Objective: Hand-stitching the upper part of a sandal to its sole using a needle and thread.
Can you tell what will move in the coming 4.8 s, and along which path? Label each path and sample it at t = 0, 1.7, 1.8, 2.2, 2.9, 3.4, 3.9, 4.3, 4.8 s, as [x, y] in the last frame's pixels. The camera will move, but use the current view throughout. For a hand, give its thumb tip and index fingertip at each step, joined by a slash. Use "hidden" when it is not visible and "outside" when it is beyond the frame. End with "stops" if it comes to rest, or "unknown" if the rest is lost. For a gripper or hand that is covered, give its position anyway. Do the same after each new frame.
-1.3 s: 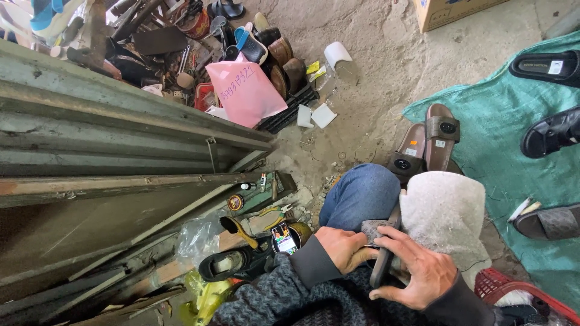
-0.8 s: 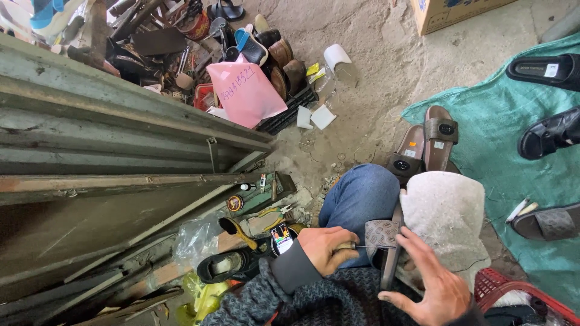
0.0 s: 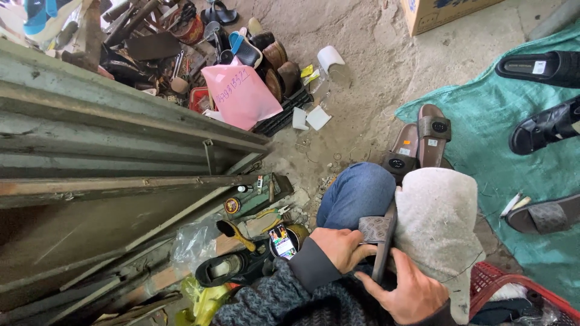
wooden-handled stitching awl: [364, 243] hidden hidden hidden hidden [351, 242] [352, 243] [354, 243] [356, 242]
left hand: [375, 252]/[350, 249] [343, 230]/[350, 224] [341, 230]/[347, 225] [365, 244]/[359, 246] [371, 252]/[360, 240] [367, 252]/[340, 244] [366, 254]/[341, 248] [370, 250]/[351, 245] [367, 249]/[340, 250]
right hand: [359, 276]/[394, 251] [387, 248]/[394, 263] [394, 252]/[394, 259] [417, 260]/[407, 251] [383, 279]/[402, 224] [375, 279]/[373, 229] [373, 286]/[373, 228] [364, 289]/[367, 225] [356, 288]/[363, 229]

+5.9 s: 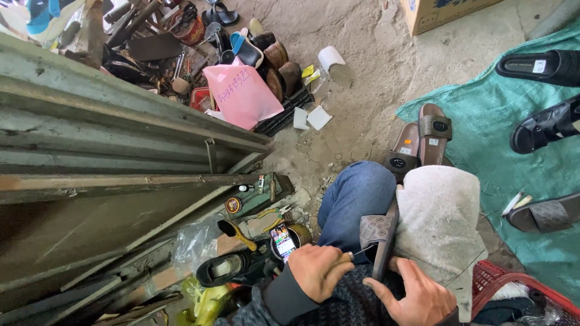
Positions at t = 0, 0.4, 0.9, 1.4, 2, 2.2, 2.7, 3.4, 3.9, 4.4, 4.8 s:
wooden-handled stitching awl: [351, 255] [347, 249] [358, 244] [366, 242] [372, 243] [374, 243] [379, 244] [353, 229] [364, 239] [348, 236] [340, 238]
thin dark sewing thread: hidden hidden hidden hidden hidden hidden hidden [391, 241] [404, 246] hidden hidden
left hand: [348, 267]/[344, 256] [344, 250]/[342, 254] [342, 251]/[346, 246] [374, 255]/[352, 247] [373, 255]/[344, 250] [367, 259]/[361, 247] [367, 249]/[383, 241] [347, 232]/[354, 227] [357, 241]/[362, 237] [353, 245]/[348, 239] [352, 240]/[332, 244]
right hand: [367, 277]/[390, 268] [365, 280]/[393, 263] [360, 274]/[395, 276] [357, 278]/[388, 263] [359, 282]/[387, 258] [369, 273]/[396, 272] [386, 274]/[405, 262] [424, 256]/[410, 239] [439, 255]/[423, 247] [366, 269]/[391, 259] [358, 271]/[382, 259]

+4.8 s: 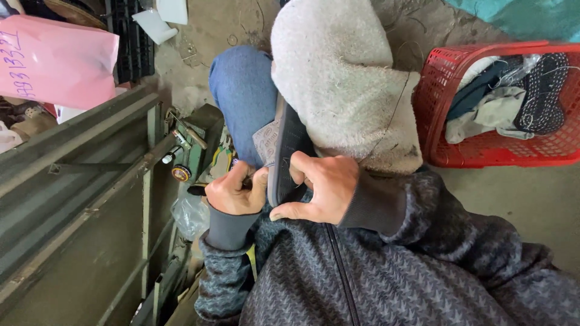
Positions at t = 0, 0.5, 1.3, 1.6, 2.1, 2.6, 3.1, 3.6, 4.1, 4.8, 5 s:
grey-brown patterned slide sandal: [285, 147] [284, 149] [280, 157] [281, 154] [285, 156] [287, 154] [299, 147] [288, 134] [293, 150] stops
wooden-handled stitching awl: [254, 176] [254, 182] [258, 212] [254, 200] [254, 208] [265, 195] [287, 168] [275, 164] [263, 159] [254, 169] [251, 170]
thin dark sewing thread: hidden hidden [299, 156] [299, 156] [299, 156] hidden hidden hidden [307, 145] hidden hidden
left hand: [266, 170]/[251, 186] [264, 181]/[260, 186] [253, 204]/[274, 201] [260, 208]/[250, 200] [246, 203]/[258, 226] [262, 206]/[267, 192] [274, 187]/[282, 175] [269, 164]/[269, 152] [265, 165]/[260, 167] [266, 169]/[255, 168] [267, 170]/[244, 185]
right hand: [275, 216]/[298, 179] [277, 215]/[298, 184] [285, 214]/[300, 189] [283, 212]/[302, 190] [287, 213]/[303, 190] [297, 205]/[312, 176] [318, 189]/[320, 151] [303, 172]/[304, 132] [344, 152]/[321, 151] [282, 214]/[298, 145] [276, 213]/[299, 124]

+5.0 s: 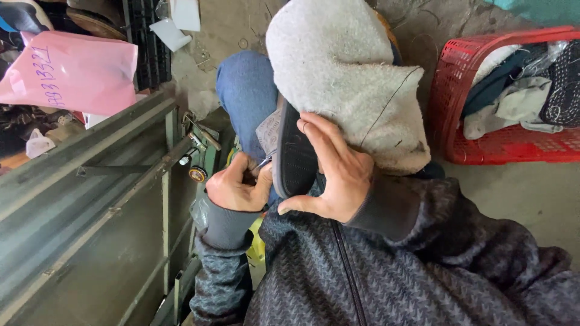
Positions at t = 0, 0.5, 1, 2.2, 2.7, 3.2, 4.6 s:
grey-brown patterned slide sandal: [290, 149] [275, 142] [262, 158] [250, 151] [263, 157] [304, 138] [269, 143]
wooden-handled stitching awl: [256, 168] [242, 210] [246, 192] [248, 186] hidden hidden [272, 190]
thin dark sewing thread: hidden hidden [326, 162] hidden hidden hidden [342, 100]
left hand: [272, 168]/[251, 183] [253, 211]/[234, 228] [256, 190]/[239, 211] [265, 176]/[264, 168] [277, 186]/[276, 190] [312, 168]/[314, 178] [296, 181]/[296, 182]
right hand: [278, 210]/[299, 122] [271, 215]/[277, 146] [322, 177]/[316, 180] [258, 165]/[268, 165] [288, 193]/[279, 141] [340, 153]/[333, 113] [281, 150]/[287, 149]

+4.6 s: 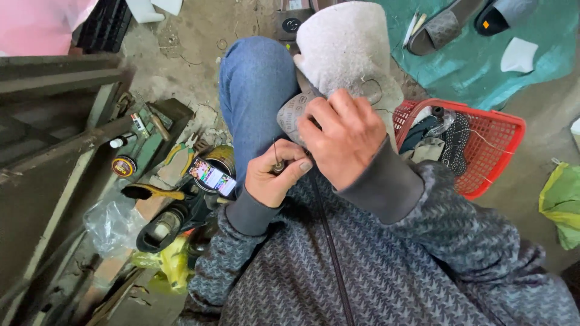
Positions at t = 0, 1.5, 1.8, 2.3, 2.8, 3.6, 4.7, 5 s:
grey-brown patterned slide sandal: [297, 113] [313, 118] [315, 124] [306, 122] [317, 120] [281, 132] [288, 133] [286, 130]
wooden-handled stitching awl: [278, 166] [266, 162] [264, 169] [262, 167] [272, 165] [239, 190] [215, 147] [208, 147]
thin dark sewing thread: [370, 91] [373, 88] [373, 113] hidden hidden [285, 146] [280, 120] [276, 107]
left hand: [308, 159]/[306, 161] [295, 149]/[297, 142] [290, 155]/[292, 150] [285, 155]/[284, 150] [295, 149]/[297, 146] [251, 172]/[253, 165] [241, 130]/[235, 126] [231, 129]/[212, 125]
right hand: [301, 125]/[309, 125] [351, 136]/[341, 112] [361, 129]/[346, 124] [436, 141]/[436, 152] [337, 174]/[351, 133] [293, 148]/[318, 161] [283, 126]/[284, 139] [289, 98]/[287, 107]

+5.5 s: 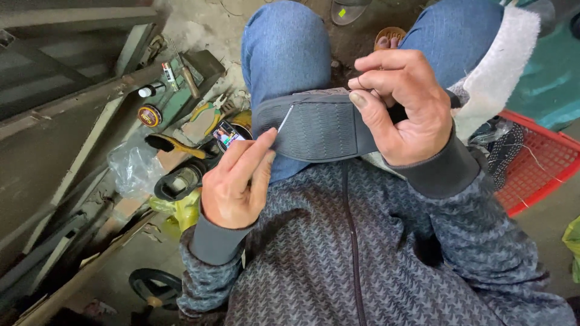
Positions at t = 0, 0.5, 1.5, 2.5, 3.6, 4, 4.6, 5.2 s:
grey-brown patterned slide sandal: [335, 123] [337, 122] [338, 122] [338, 121] [340, 126] [343, 136] [330, 139] [335, 128]
wooden-handled stitching awl: [277, 129] [303, 133] [288, 119] [280, 116] [293, 101] [298, 103] [307, 113] [300, 115]
thin dark sewing thread: [359, 83] [375, 77] [364, 82] [366, 83] [318, 103] [318, 105] [318, 109] [339, 97]
left hand: [268, 157]/[270, 132] [285, 158]/[293, 135] [276, 149]/[279, 123] [271, 145]/[274, 119] [286, 124]/[292, 113] [288, 124]/[295, 112] [300, 127]/[304, 120] [296, 128]/[297, 125]
right hand: [360, 93]/[360, 85] [369, 89]/[370, 75] [369, 88]/[368, 83] [367, 89]/[366, 85] [330, 92]/[321, 99] [307, 112]/[308, 108] [324, 114]/[321, 112] [358, 87]/[355, 72]

